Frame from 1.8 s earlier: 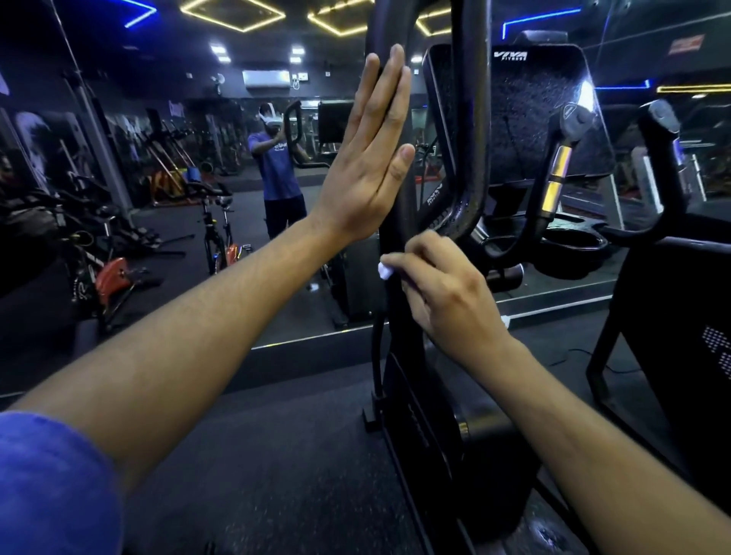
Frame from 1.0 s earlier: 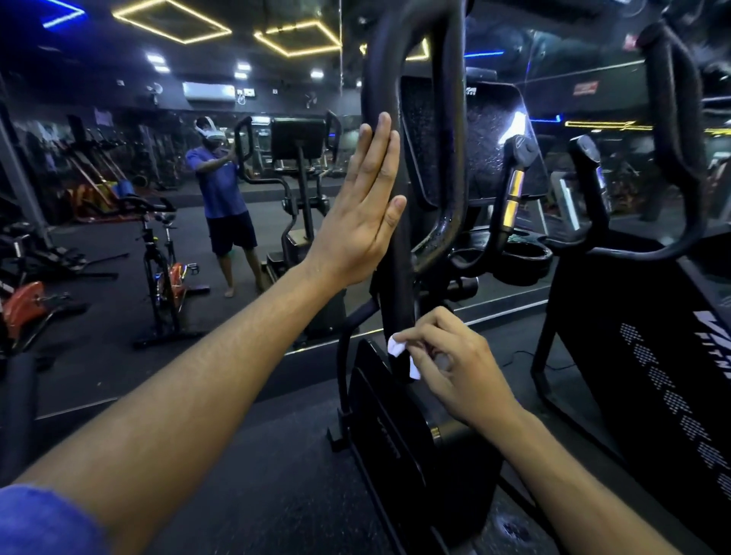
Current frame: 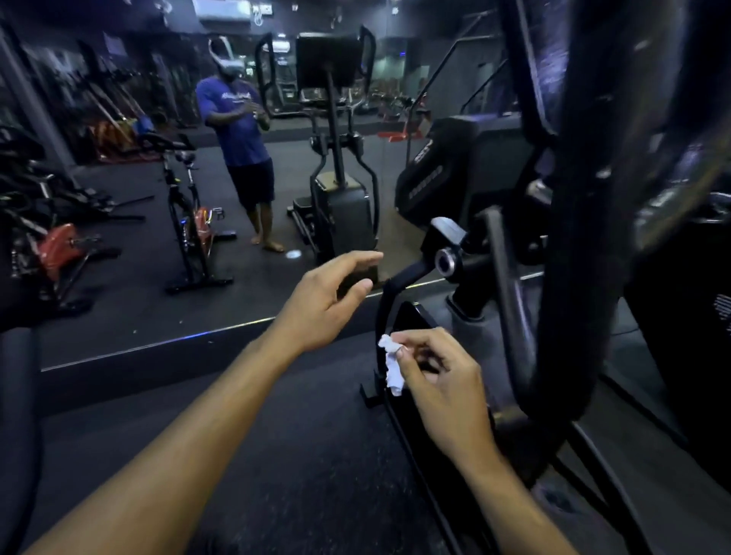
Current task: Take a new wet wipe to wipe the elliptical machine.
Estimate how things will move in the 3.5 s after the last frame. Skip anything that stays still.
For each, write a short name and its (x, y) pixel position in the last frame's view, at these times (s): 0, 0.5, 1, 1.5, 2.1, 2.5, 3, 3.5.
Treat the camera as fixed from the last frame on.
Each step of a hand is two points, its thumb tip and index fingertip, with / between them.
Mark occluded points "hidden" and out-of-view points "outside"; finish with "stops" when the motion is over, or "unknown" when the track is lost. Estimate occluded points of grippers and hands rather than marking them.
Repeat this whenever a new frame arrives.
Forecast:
white wet wipe: (392, 364) (362, 285) (414, 243) (461, 273) (632, 63) outside (642, 272) (717, 113)
left hand: (367, 280)/(380, 257) (363, 243)/(373, 234) (493, 124)/(519, 99) outside outside outside outside outside
right hand: (397, 350)/(389, 341) (372, 277)/(363, 269) (430, 239)/(415, 232) (517, 266)/(498, 242) outside outside (650, 231)/(619, 203) outside/(719, 91)

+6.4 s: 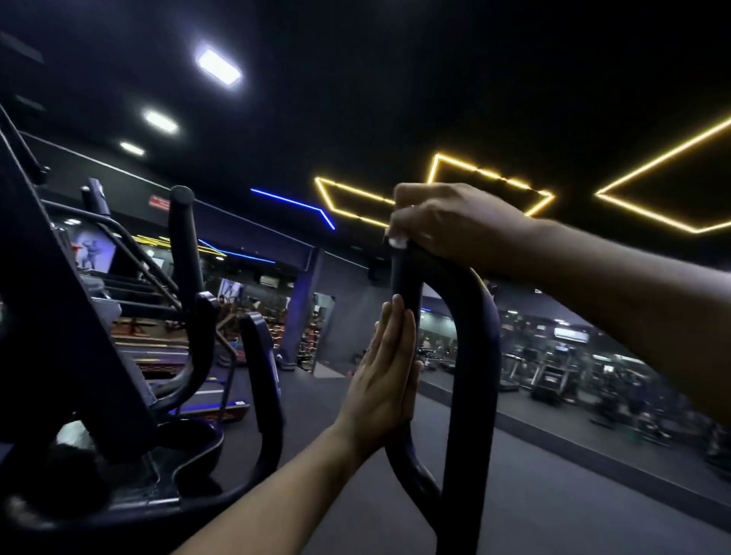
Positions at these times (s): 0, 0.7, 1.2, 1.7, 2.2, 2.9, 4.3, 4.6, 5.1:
white wet wipe: hidden (441, 286) (421, 254) (459, 278) (456, 340) (467, 423) (441, 494) outside outside

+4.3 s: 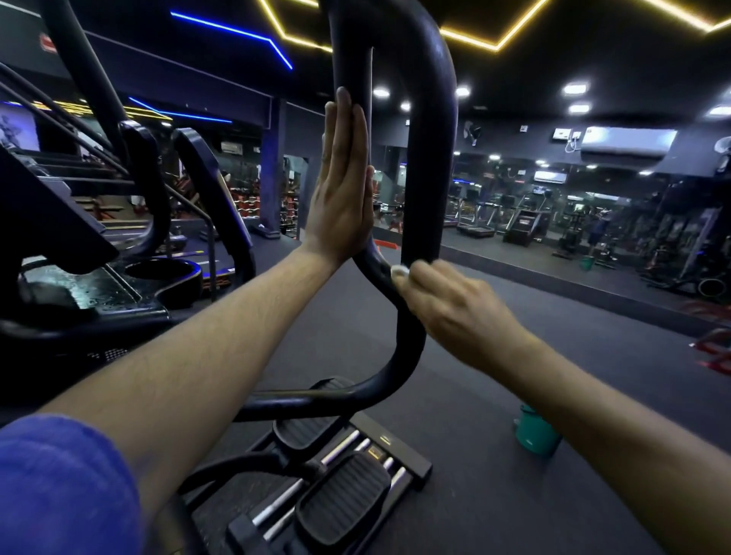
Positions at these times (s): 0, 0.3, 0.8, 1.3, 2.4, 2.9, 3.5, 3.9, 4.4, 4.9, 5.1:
white wet wipe: (399, 271) (399, 347) (392, 328) (416, 252) (322, 92) (316, 58) (328, 191) (344, 233) (363, 283) (383, 336) (422, 365)
left hand: (366, 160)/(349, 112) (367, 161)/(357, 109) (366, 164)/(355, 110) (359, 174)/(343, 119) (233, 205)/(204, 160) (235, 206)/(206, 165) (236, 211)/(207, 168) (235, 211)/(206, 168) (234, 210)/(206, 168) (256, 254)/(225, 206) (313, 309)/(301, 269)
right hand: (415, 298)/(402, 272) (413, 364)/(400, 342) (413, 376)/(403, 348) (422, 280)/(409, 254) (352, 122)/(341, 124) (340, 66)/(324, 68) (346, 208)/(333, 208) (362, 284)/(360, 286) (368, 283)/(367, 280) (392, 342)/(389, 346) (429, 374)/(421, 372)

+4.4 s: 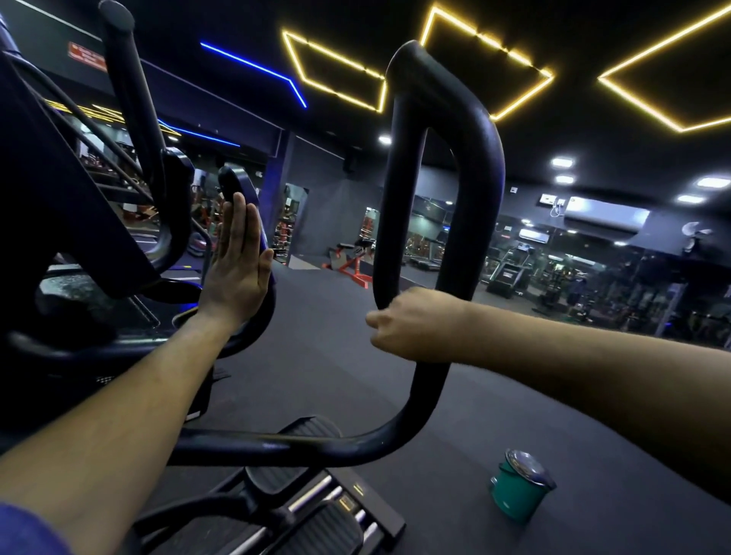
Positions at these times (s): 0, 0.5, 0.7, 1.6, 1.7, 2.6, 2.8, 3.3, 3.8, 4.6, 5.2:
white wet wipe: (392, 337) (406, 391) (439, 425) (410, 452) (401, 435) (344, 345) (337, 332) (321, 280) (253, 177) (259, 210) (270, 259)
left hand: (266, 248)/(247, 206) (281, 292)/(260, 243) (333, 354)/(327, 313) (357, 443)/(341, 427) (353, 424)/(335, 409) (295, 350)/(285, 335) (306, 335)/(295, 319) (271, 267)/(254, 249) (138, 164)/(97, 103) (102, 174)/(49, 113) (109, 175)/(56, 116)
right hand: (393, 335)/(390, 332) (415, 399)/(410, 402) (446, 435)/(438, 432) (407, 436)/(405, 441) (394, 422)/(394, 428) (340, 345)/(344, 342) (330, 333)/(342, 326) (318, 283)/(322, 272) (256, 172)/(252, 164) (258, 216)/(261, 201) (272, 268)/(267, 255)

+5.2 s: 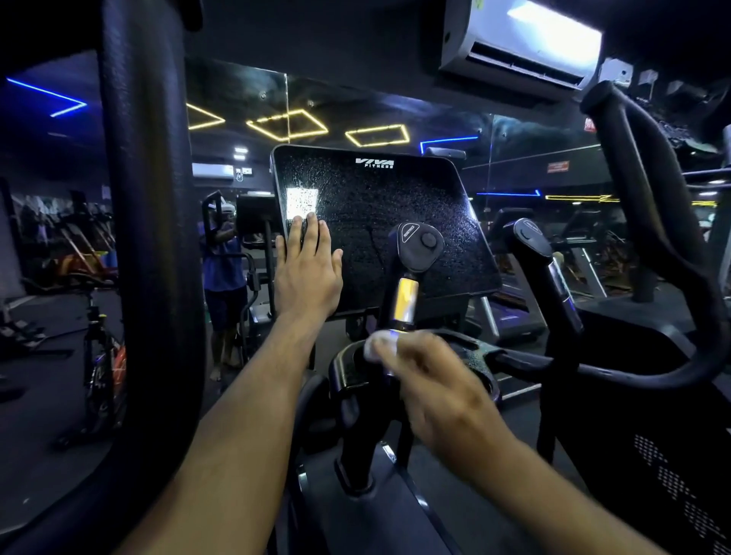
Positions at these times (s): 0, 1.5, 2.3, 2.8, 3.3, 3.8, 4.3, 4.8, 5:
white wet wipe: (379, 346) hidden (436, 266) (405, 394) (421, 220) (368, 356) (450, 491) outside outside
left hand: (334, 248)/(317, 221) (334, 248)/(317, 223) (333, 249)/(317, 223) (334, 249)/(318, 223) (332, 249)/(317, 222) (331, 250)/(317, 224) (324, 373)/(303, 337) outside outside
right hand: (399, 368)/(382, 339) (384, 357)/(382, 355) (434, 259)/(414, 248) (401, 380)/(374, 362) (455, 220)/(409, 221) (407, 353)/(372, 369) (443, 475)/(437, 466) outside outside

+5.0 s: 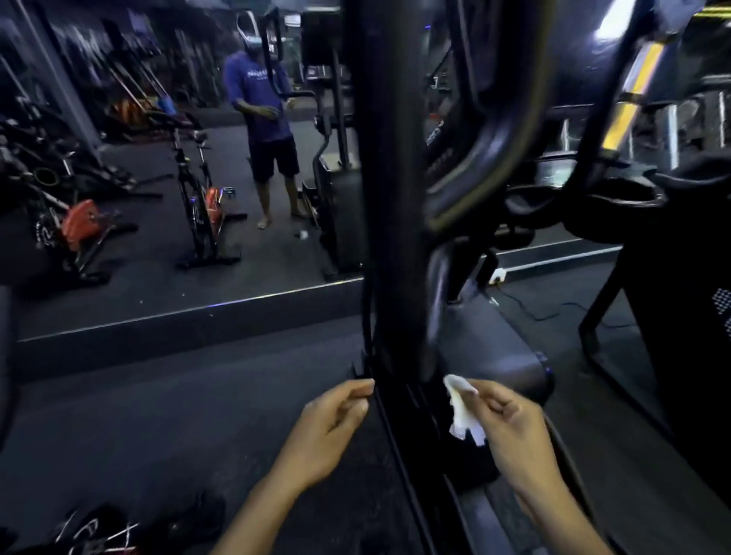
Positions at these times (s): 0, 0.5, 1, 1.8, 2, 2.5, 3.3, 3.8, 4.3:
white wet wipe: (463, 409) (337, 375) (335, 317) (477, 19) outside outside outside outside outside
left hand: (356, 398)/(368, 381) (319, 372)/(327, 365) (328, 316)/(333, 320) outside outside outside outside outside outside
right hand: (452, 388)/(443, 390) (338, 366)/(341, 359) (341, 319)/(343, 308) outside/(480, 7) outside outside outside outside outside

